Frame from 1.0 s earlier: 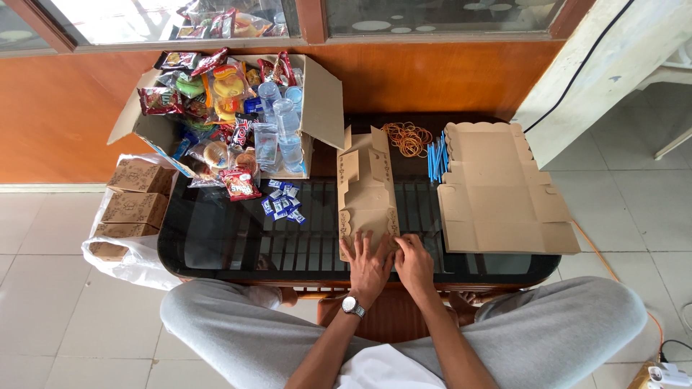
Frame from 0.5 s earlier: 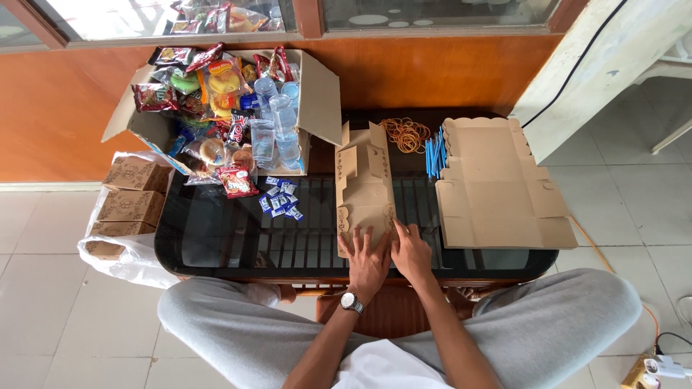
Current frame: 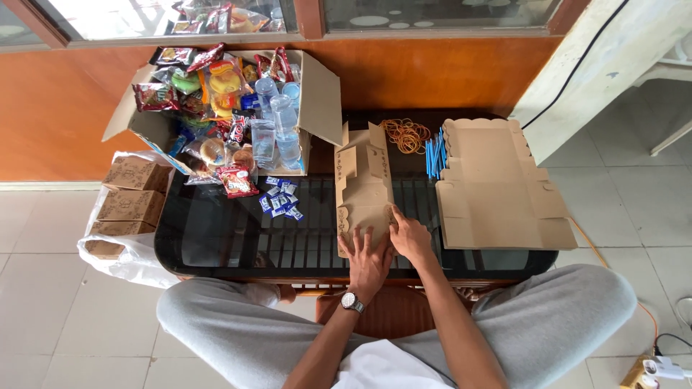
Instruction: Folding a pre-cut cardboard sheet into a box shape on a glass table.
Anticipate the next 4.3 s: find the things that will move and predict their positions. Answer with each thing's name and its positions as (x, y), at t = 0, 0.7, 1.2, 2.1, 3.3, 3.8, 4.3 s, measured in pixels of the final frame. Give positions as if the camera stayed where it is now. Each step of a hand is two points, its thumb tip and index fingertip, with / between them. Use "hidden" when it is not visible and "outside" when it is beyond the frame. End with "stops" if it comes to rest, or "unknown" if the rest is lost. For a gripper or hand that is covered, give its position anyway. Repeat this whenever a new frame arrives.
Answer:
left hand: (390, 247)/(387, 234) (389, 248)/(387, 235) (389, 247)/(387, 237) (389, 248)/(388, 234) (389, 249)/(388, 237) (390, 250)/(385, 232) (355, 262)/(349, 253)
right hand: (393, 225)/(393, 209) (399, 245)/(397, 233) (401, 258)/(400, 252) (397, 229)/(395, 208) (403, 275)/(400, 253) (396, 264)/(399, 251) (397, 259)/(395, 255)

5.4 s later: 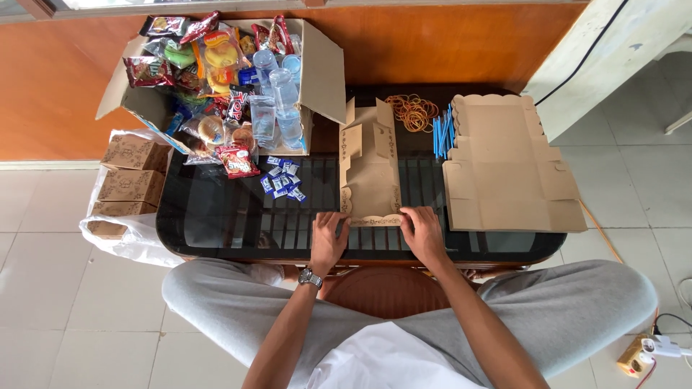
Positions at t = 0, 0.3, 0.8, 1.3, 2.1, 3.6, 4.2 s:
partly folded brown cardboard box: (370, 165) (369, 165) (369, 163) (369, 163) (370, 165) (378, 178) (379, 180)
left hand: (348, 219)/(348, 220) (346, 219)/(342, 216) (363, 224)/(348, 220) (369, 224)/(346, 218) (344, 223)/(347, 219) (340, 227)/(348, 216) (355, 228)/(357, 218)
right hand: (402, 218)/(401, 212) (403, 218)/(399, 215) (378, 222)/(397, 220) (380, 221)/(399, 217) (400, 223)/(398, 216) (410, 219)/(400, 209) (407, 226)/(404, 211)

